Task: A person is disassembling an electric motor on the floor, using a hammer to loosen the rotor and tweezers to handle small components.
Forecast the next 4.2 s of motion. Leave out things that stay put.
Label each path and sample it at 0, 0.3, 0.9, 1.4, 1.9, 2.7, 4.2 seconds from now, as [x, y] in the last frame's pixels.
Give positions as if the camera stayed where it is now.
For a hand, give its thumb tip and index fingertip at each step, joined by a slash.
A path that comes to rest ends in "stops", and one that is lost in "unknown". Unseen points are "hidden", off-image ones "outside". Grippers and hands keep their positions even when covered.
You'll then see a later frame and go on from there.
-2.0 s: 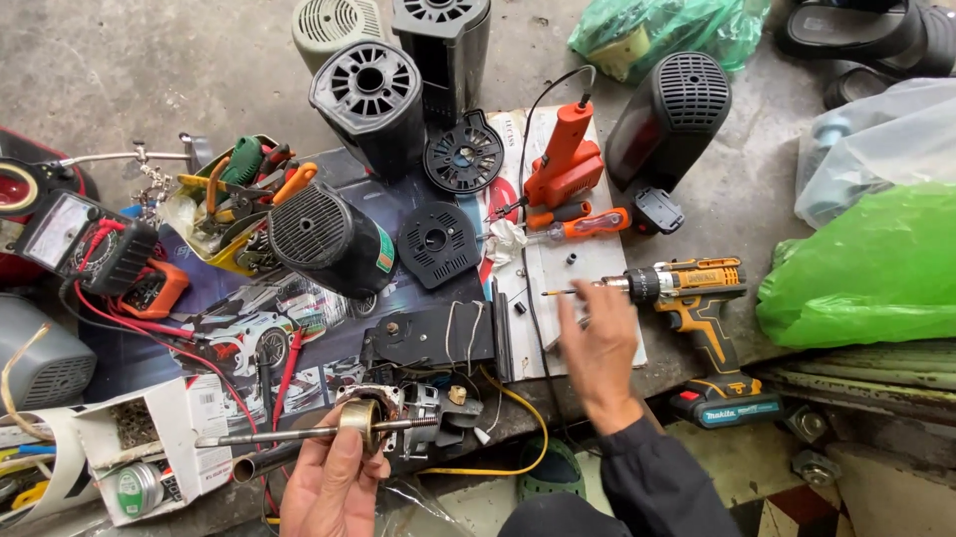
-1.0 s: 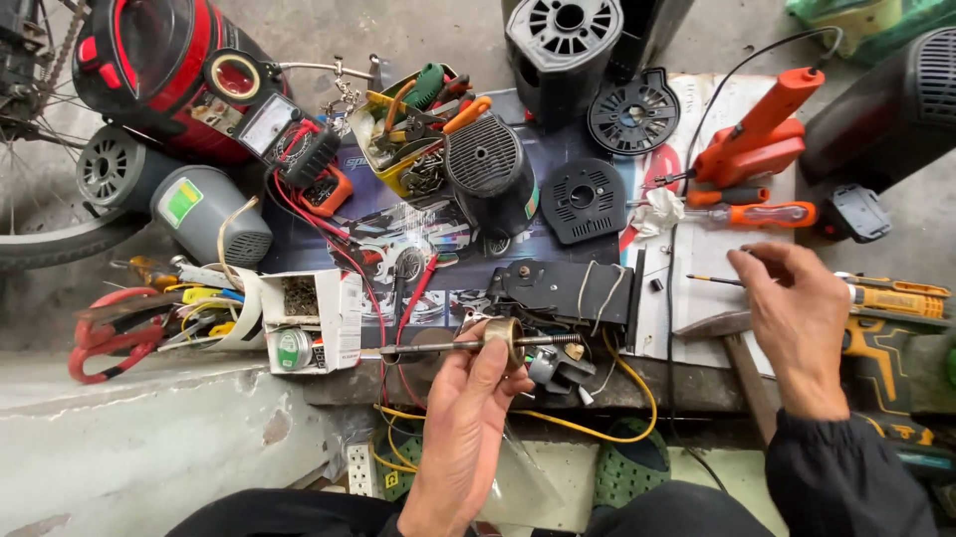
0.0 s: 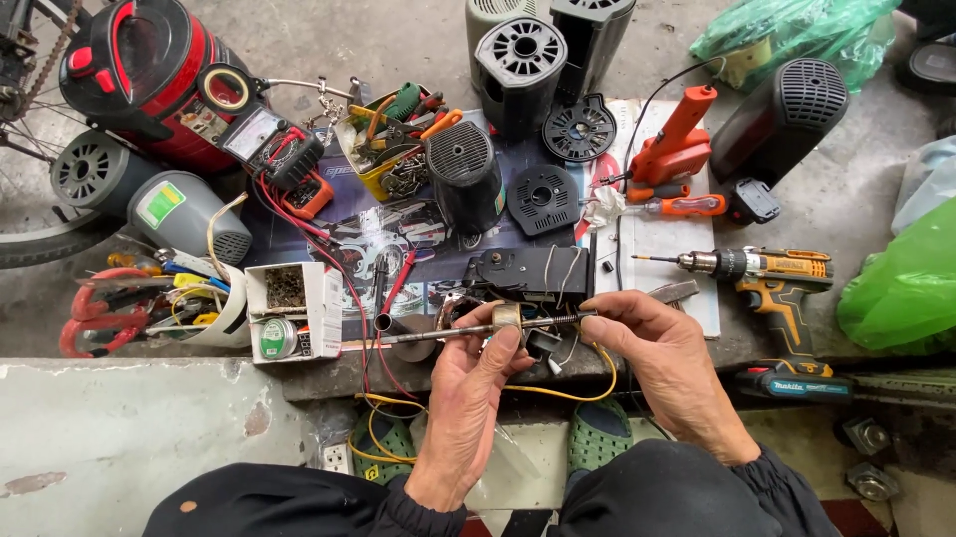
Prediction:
metal motor rotor with long shaft: [506, 324] [509, 325] [547, 333] [550, 333] [554, 335] [553, 336] [548, 343]
small black spacer sleeve: [586, 315] [582, 317] [572, 331] [576, 334] [578, 335] [577, 338] [569, 338]
left hand: [509, 340]/[502, 307] [516, 347]/[504, 305] [551, 351]/[541, 320] [559, 352]/[544, 318] [562, 358]/[547, 318] [563, 360]/[546, 319] [545, 349]/[548, 337]
right hand: [595, 329]/[584, 309] [591, 332]/[580, 310] [574, 347]/[566, 327] [593, 346]/[582, 327] [591, 350]/[581, 331] [590, 352]/[578, 333] [578, 361]/[571, 331]

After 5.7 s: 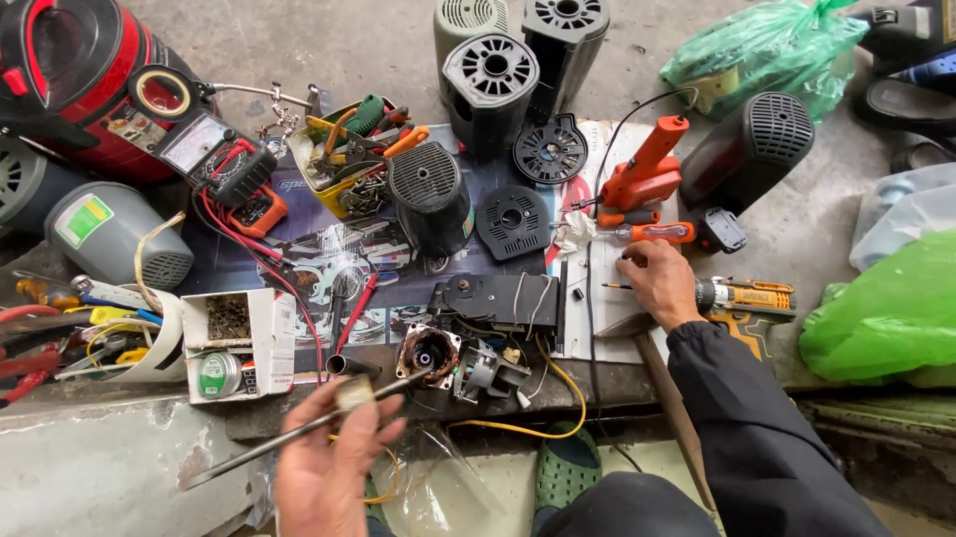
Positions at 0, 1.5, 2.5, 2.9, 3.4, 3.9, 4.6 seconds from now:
metal motor rotor with long shaft: [354, 400] [314, 349] [326, 340] [314, 337] [296, 341] [392, 395] [423, 367]
hammer with wooden handle: [663, 385] [756, 321] [124, 518] [107, 510] [706, 382] [653, 367] [706, 430]
left hand: [369, 423]/[346, 384] [344, 359]/[308, 335] [356, 348]/[317, 329] [352, 350]/[310, 336] [330, 354]/[282, 334] [390, 411]/[400, 378] [421, 371]/[431, 359]
right hand: [622, 264]/[627, 256] [725, 320]/[719, 311] [256, 389]/[253, 308] [298, 373]/[270, 312] [687, 332]/[702, 299] [637, 358]/[651, 329] [628, 276]/[636, 251]

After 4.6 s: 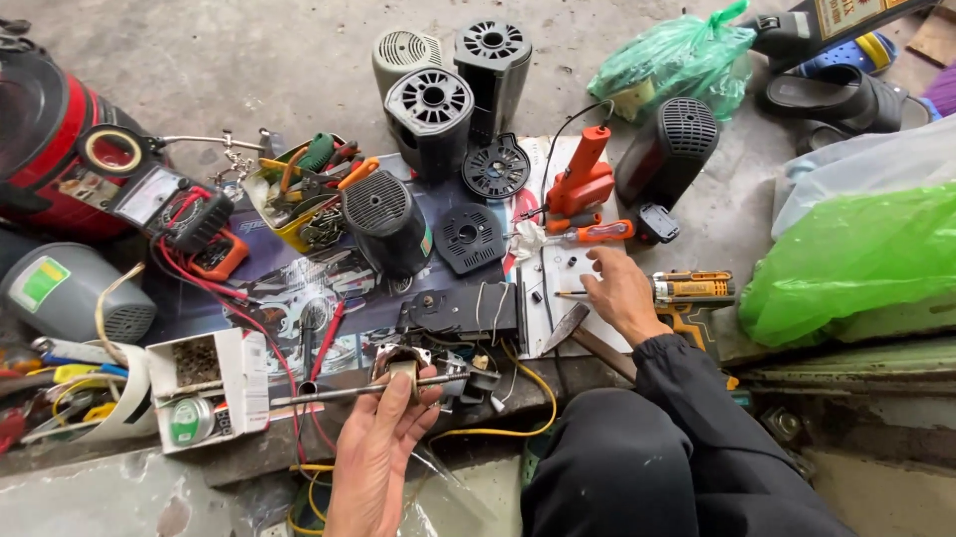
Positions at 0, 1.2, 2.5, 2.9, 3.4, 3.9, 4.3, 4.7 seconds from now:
metal motor rotor with long shaft: [400, 382] [479, 364] [472, 375] [453, 376] [454, 372] [445, 373] [484, 390] [481, 394]
crumpled white tissue: [527, 239] [527, 239] [527, 239] [531, 245] [527, 249] [536, 261] [559, 355] [558, 356]
small black spacer sleeve: [571, 261] [547, 357] [492, 368] [473, 371] [475, 367] [466, 372] [507, 391] [503, 395]
left hand: [398, 385]/[408, 375] [478, 378]/[480, 353] [473, 391]/[470, 359] [458, 396]/[449, 365] [456, 389]/[449, 359] [450, 396]/[445, 355] [489, 429]/[478, 357] [488, 432]/[479, 360]
right hand: [586, 279]/[591, 256] [560, 370]/[550, 350] [566, 346]/[558, 332] [542, 240]/[554, 235] [542, 242]/[552, 231] [561, 264]/[567, 254] [600, 364]/[589, 352] [592, 361]/[578, 337]

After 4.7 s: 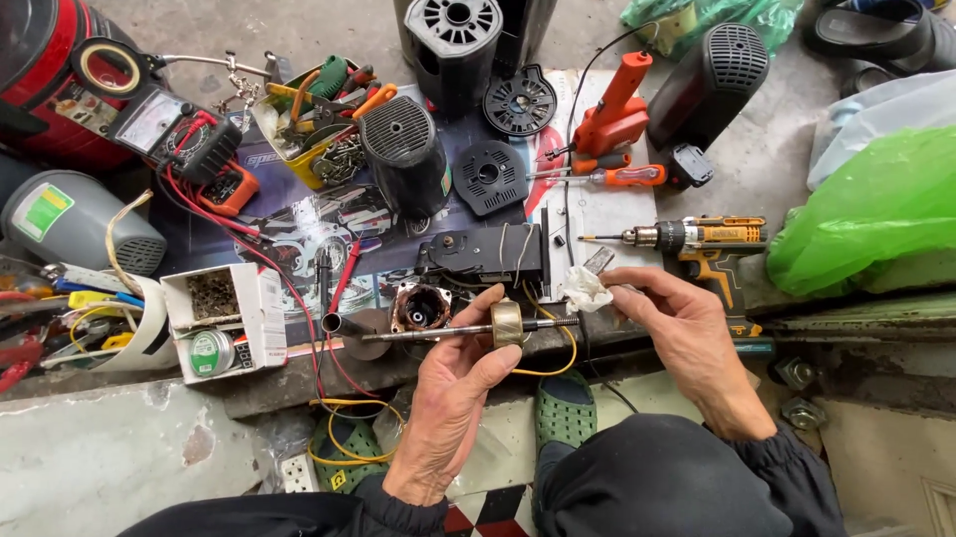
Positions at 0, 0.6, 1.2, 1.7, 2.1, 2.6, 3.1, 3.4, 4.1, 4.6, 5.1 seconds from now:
metal motor rotor with long shaft: [506, 324] [482, 320] [488, 322] [493, 320] [484, 321] [488, 331] [498, 355] [494, 363] [473, 358] stops
crumpled white tissue: [584, 289] [631, 205] [589, 199] [604, 205] [617, 211] [628, 242] [571, 302] [541, 327] [532, 343] [538, 346] [540, 348]
small black spacer sleeve: [530, 324] [504, 317] [511, 320] [515, 319] [505, 320] [511, 331] hidden hidden hidden hidden hidden
left hand: [514, 360]/[503, 291] [487, 342]/[483, 299] [493, 343]/[489, 303] [496, 340]/[494, 303] [486, 338]/[487, 303] [491, 346]/[494, 310] [499, 334]/[509, 320] [517, 337]/[522, 324] [511, 335]/[512, 331] [514, 341]/[519, 337] [516, 343]/[517, 334]
right hand: [618, 296]/[603, 273] [632, 213]/[636, 202] [595, 207]/[597, 201] [592, 222]/[594, 214] [627, 210]/[617, 209] [636, 228]/[625, 230] [574, 285]/[566, 294] [542, 307]/[532, 320] [540, 316]/[522, 315] [538, 332]/[525, 310] [544, 330]/[530, 308]

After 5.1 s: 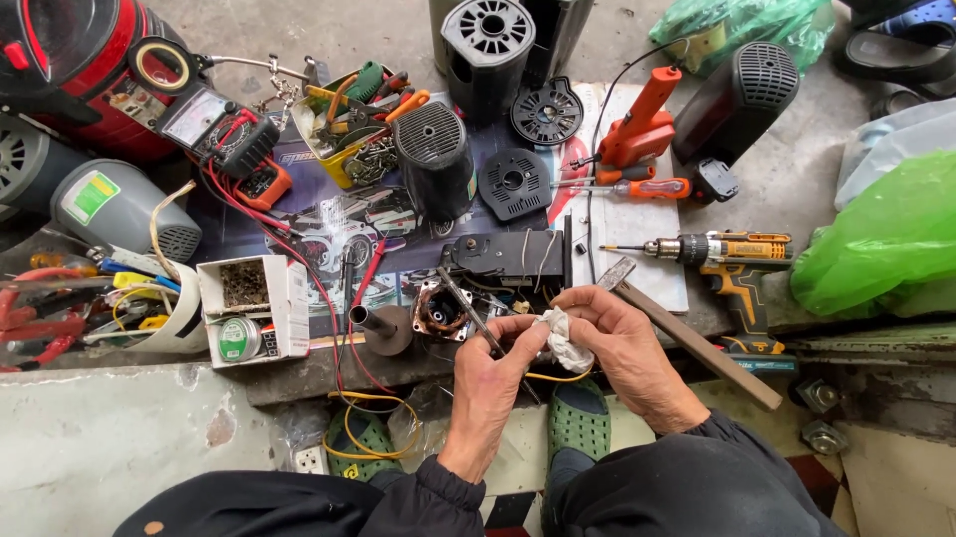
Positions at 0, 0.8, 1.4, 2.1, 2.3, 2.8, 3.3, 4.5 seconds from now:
metal motor rotor with long shaft: [502, 355] [503, 354] [502, 353] [511, 363] [511, 363] [508, 368] [498, 360] [449, 344]
crumpled white tissue: [565, 342] [569, 328] [567, 329] [574, 324] [568, 323] [629, 257] [626, 215] [626, 215]
left hand: [541, 335]/[541, 329] [546, 334]/[541, 325] [554, 332]/[541, 322] [519, 321]/[529, 323] [526, 326]/[532, 325] [522, 328]/[530, 326] [510, 316]/[529, 312] [445, 326]/[450, 289]
right hand: [568, 326]/[555, 305] [567, 320]/[560, 300] [563, 317]/[563, 303] [580, 310]/[573, 294] [573, 310]/[565, 292] [630, 258]/[634, 239] [559, 322]/[528, 291] [524, 371]/[523, 344]

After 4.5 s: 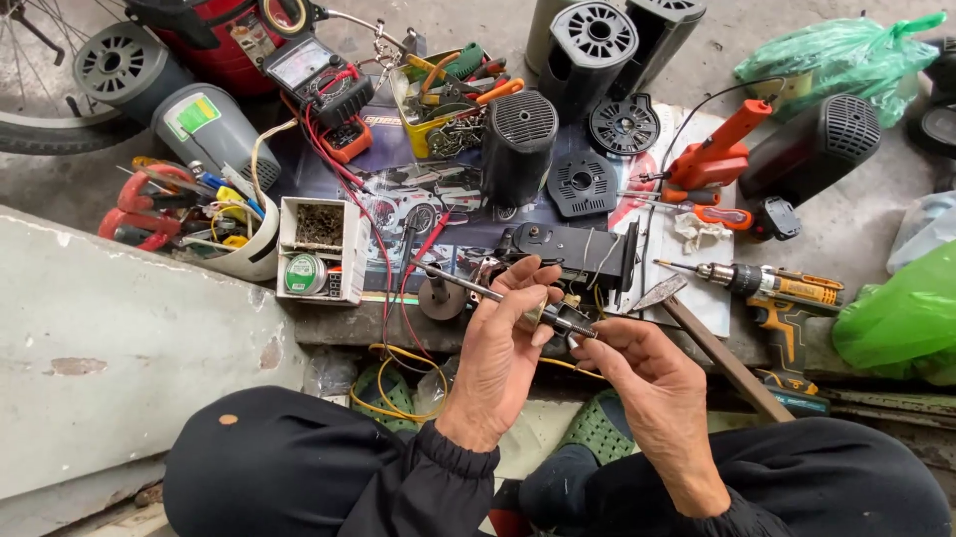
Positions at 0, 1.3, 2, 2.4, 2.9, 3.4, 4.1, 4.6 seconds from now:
metal motor rotor with long shaft: [532, 312] [551, 313] [546, 312] [558, 318] [551, 318] [534, 313] [569, 320] [558, 337]
left hand: [536, 293]/[540, 262] [543, 298]/[559, 286] [552, 317]/[570, 302] [555, 319]/[562, 310] [557, 321]/[573, 312] [534, 316]/[545, 310] [575, 315]/[589, 326] [579, 336]/[548, 325]
right hand: [592, 354]/[594, 329] [555, 345]/[552, 337] [575, 336]/[562, 321] [593, 326]/[581, 316] [583, 328]/[576, 321] [585, 344]/[583, 324] [667, 252]/[666, 248] [658, 248]/[661, 241]

